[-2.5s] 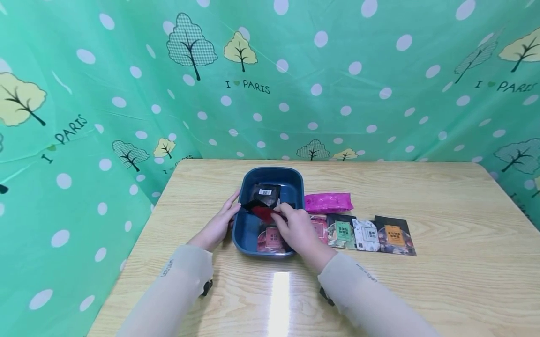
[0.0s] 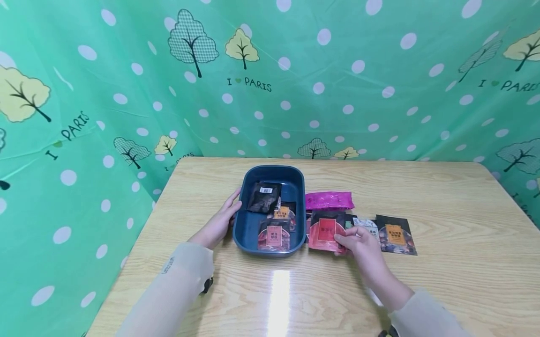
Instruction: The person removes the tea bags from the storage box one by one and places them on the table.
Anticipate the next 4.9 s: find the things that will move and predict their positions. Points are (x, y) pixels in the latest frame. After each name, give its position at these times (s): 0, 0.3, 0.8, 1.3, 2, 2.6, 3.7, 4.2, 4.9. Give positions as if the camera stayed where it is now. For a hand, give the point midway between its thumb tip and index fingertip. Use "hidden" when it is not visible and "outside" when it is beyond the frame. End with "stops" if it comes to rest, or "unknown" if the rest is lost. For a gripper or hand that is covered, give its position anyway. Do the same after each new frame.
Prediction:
red and black tea bag: (327, 231) (322, 244) (317, 253) (315, 257) (313, 258) (313, 258) (307, 266) stops
right hand: (336, 238) (333, 250) (328, 259) (326, 262) (322, 267) (321, 269) (309, 251) (297, 237) (275, 233)

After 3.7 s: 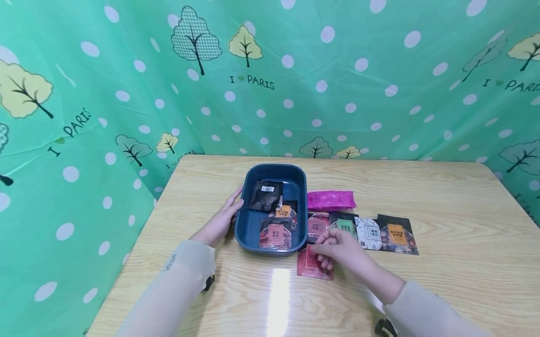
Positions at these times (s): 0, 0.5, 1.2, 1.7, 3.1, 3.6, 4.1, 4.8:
right hand: (311, 250) (299, 236) (277, 232) (276, 233) (278, 227) stops

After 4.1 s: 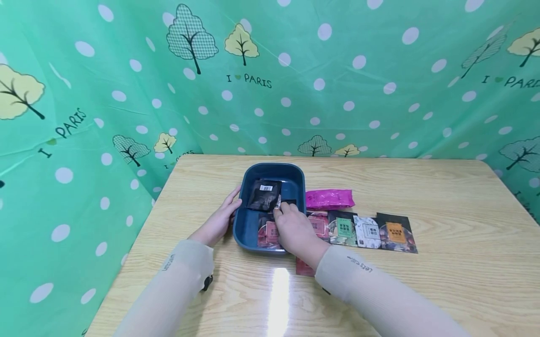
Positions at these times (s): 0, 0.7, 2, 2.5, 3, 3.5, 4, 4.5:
dark tea bag with pink label: (267, 232) (268, 230) (269, 223) (281, 214) (301, 216) (314, 231) (334, 242) (347, 253)
right hand: (274, 222) (273, 224) (272, 216) (289, 207) (311, 207) (322, 216) (337, 227) (351, 238)

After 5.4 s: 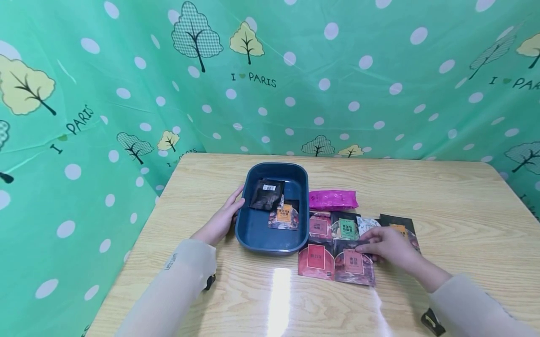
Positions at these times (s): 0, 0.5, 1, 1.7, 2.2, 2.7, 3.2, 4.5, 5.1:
dark tea bag with pink label: (354, 261) (353, 262) (353, 262) (353, 262) (360, 247) stops
right hand: (356, 249) (354, 250) (354, 249) (350, 244) (338, 229) (319, 217) (297, 213) (277, 229) (276, 223)

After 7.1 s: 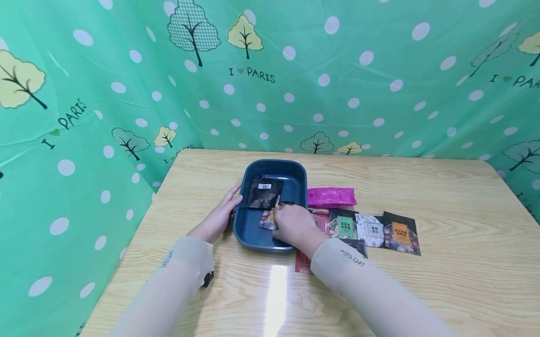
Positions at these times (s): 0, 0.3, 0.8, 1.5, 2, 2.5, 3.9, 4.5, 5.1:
black tea bag with orange label: (268, 217) (267, 217) (268, 216) (267, 211) (268, 206) (272, 204) (360, 222) (384, 247) (391, 260)
right hand: (272, 228) (270, 227) (270, 224) (269, 218) (270, 209) (277, 202) (366, 204) (388, 233) (398, 247)

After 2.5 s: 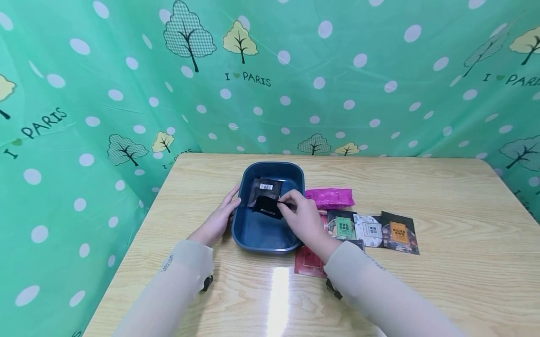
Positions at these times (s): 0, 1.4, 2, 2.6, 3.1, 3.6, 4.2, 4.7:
black tea bag with orange label: (268, 207) (355, 223) (380, 247) (388, 260) (390, 263) (389, 264) (390, 259) (390, 259)
right hand: (275, 204) (363, 205) (386, 232) (396, 246) (395, 248) (394, 247) (365, 227) (317, 212)

